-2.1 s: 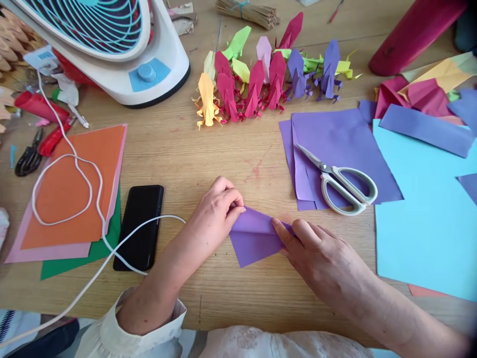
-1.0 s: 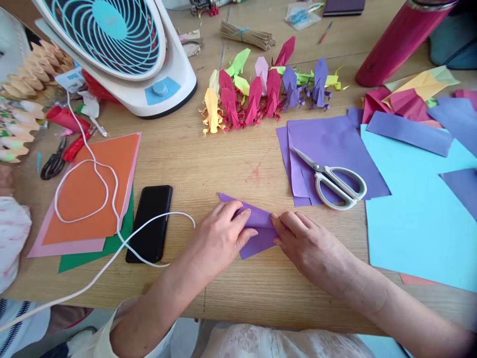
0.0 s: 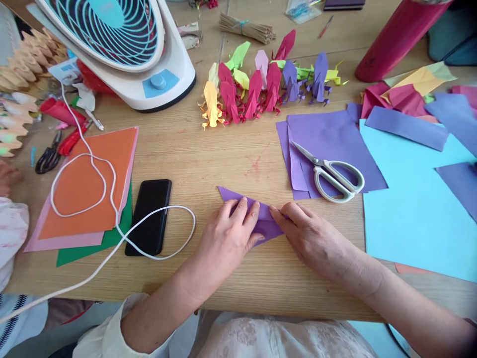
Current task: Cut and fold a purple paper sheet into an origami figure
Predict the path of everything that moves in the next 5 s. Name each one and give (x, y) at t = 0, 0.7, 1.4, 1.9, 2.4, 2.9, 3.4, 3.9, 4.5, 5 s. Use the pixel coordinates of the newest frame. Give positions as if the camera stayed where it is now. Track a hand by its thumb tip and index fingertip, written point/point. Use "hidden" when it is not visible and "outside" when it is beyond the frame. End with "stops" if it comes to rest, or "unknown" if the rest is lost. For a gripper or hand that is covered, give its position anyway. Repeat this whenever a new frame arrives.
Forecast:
left hand: (258, 234)/(257, 205) (262, 239)/(262, 206) (270, 244)/(263, 206) (275, 253)/(274, 210) (275, 257)/(275, 210) (277, 257)/(276, 210) (279, 258)/(273, 209) (279, 261)/(269, 211) (279, 265)/(267, 212) (278, 268)/(266, 213)
right hand: (294, 230)/(271, 229) (285, 214)/(275, 214) (286, 233)/(269, 221) (302, 237)/(278, 219) (301, 247)/(273, 227) (304, 242)/(294, 231) (291, 234)/(270, 211) (283, 235)/(267, 215) (278, 235)/(268, 217) (278, 237)/(269, 215)

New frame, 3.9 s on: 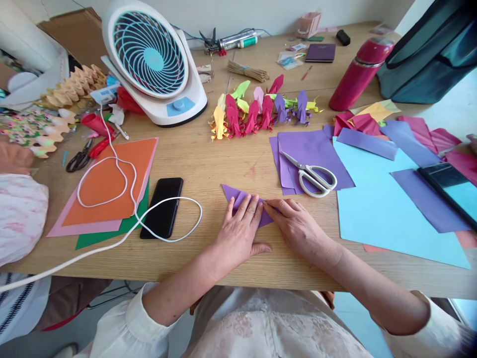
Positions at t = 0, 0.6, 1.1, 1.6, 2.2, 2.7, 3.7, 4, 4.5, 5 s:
folded purple paper triangle: (252, 206) (251, 205) (253, 207) (252, 209) (251, 209) (253, 210) (256, 218) (256, 215) (267, 215) (270, 225)
left hand: (271, 246)/(263, 204) (271, 249)/(261, 205) (270, 250)/(260, 206) (262, 248)/(250, 208) (253, 245)/(247, 210) (254, 244)/(253, 213) (255, 213)/(253, 209) (263, 212)/(244, 214) (273, 208)/(268, 210) (276, 219)/(264, 220)
right hand: (274, 223)/(261, 207) (270, 222)/(262, 209) (270, 224)/(262, 207) (271, 223)/(263, 206) (270, 226)/(260, 210) (279, 223)/(270, 214) (279, 212)/(277, 206) (271, 200)/(272, 194) (267, 189)/(269, 191) (278, 174)/(283, 185)

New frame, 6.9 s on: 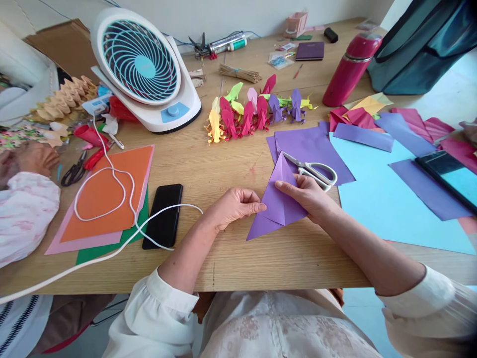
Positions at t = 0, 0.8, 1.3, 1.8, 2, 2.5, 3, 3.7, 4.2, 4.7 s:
folded purple paper triangle: (278, 205) (266, 177) (266, 175) (265, 174) (258, 186) (256, 198) (255, 200) (259, 194) stops
left hand: (272, 208)/(256, 212) (260, 187)/(247, 196) (258, 187)/(248, 197) (258, 189)/(249, 198) (261, 189)/(256, 189) (252, 180)/(247, 184) (226, 164)/(221, 176) (221, 161)/(215, 173) (220, 162)/(214, 175) (224, 164)/(217, 177)
right hand: (274, 182)/(275, 187) (267, 193)/(279, 205) (270, 191)/(280, 200) (266, 196)/(278, 208) (263, 205)/(274, 212) (263, 215)/(277, 218) (266, 216)/(279, 217) (272, 198)/(282, 207) (269, 200)/(285, 207) (268, 203)/(284, 209)

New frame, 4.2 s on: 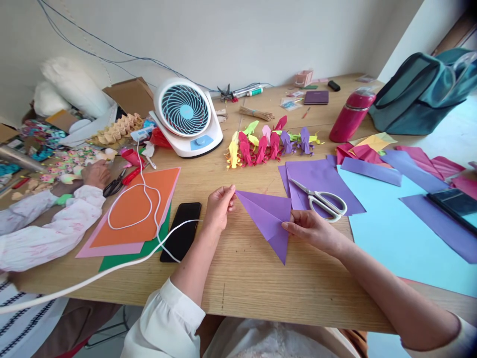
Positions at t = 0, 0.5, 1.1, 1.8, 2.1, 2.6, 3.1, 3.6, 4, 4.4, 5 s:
folded purple paper triangle: (271, 216) (271, 217) (270, 218) (279, 209) (283, 214) (279, 226) (282, 221) (276, 243) (275, 211) (269, 224) (269, 236)
left hand: (239, 186)/(232, 197) (242, 188)/(234, 198) (241, 185)/(237, 201) (247, 198)/(250, 187) (266, 210)/(271, 209) (272, 217)/(279, 205) (275, 222)/(279, 216) (290, 237)/(299, 240) (278, 214)/(273, 208) (274, 215)/(267, 210) (276, 218)/(266, 223)
right hand: (281, 223)/(297, 232) (280, 226)/(296, 234) (280, 225)/(296, 233) (290, 211)/(298, 223) (293, 207)/(296, 221) (288, 213)/(285, 209) (289, 213)/(285, 213) (291, 223)/(286, 215) (291, 210)/(287, 215) (276, 227)/(286, 233) (276, 227)/(282, 234)

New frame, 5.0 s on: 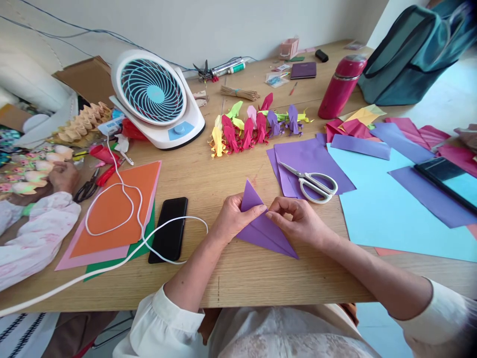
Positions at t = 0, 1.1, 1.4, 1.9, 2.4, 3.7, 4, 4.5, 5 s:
folded purple paper triangle: (259, 225) (260, 218) (256, 228) (254, 208) (271, 220) (268, 210) (266, 213) (274, 222) (279, 222)
left hand: (266, 206)/(256, 212) (260, 199)/(262, 192) (268, 209)/(269, 199) (212, 171)/(251, 188) (257, 210)/(257, 208) (264, 209)/(255, 214) (258, 209)/(255, 214) (256, 215)/(266, 214) (257, 227)/(269, 220)
right hand: (266, 215)/(273, 222) (281, 199)/(282, 173) (280, 209)/(276, 209) (279, 203)/(281, 205) (280, 207)/(279, 207) (278, 204)/(273, 192) (278, 207)/(272, 195) (280, 202)/(278, 193) (280, 200)/(274, 185)

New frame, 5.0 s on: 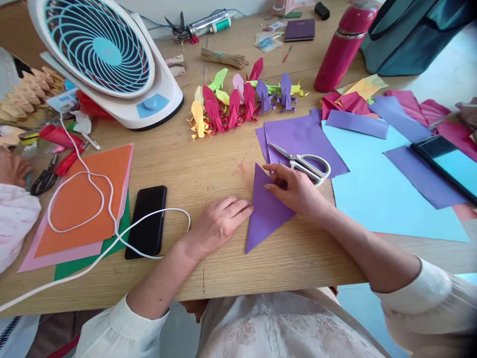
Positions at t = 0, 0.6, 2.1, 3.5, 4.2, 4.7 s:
folded purple paper triangle: (266, 210) (267, 211) (258, 226) (257, 217) (257, 219) (255, 215)
left hand: (243, 216)/(256, 209) (249, 223)/(256, 209) (249, 223)/(255, 209) (264, 197)/(263, 194) (255, 194)/(266, 197) (259, 201)/(264, 189)
right hand: (268, 187)/(262, 171) (269, 191)/(262, 178) (268, 213)/(257, 217) (281, 207)/(254, 199) (278, 211)/(254, 212) (273, 217)/(251, 204)

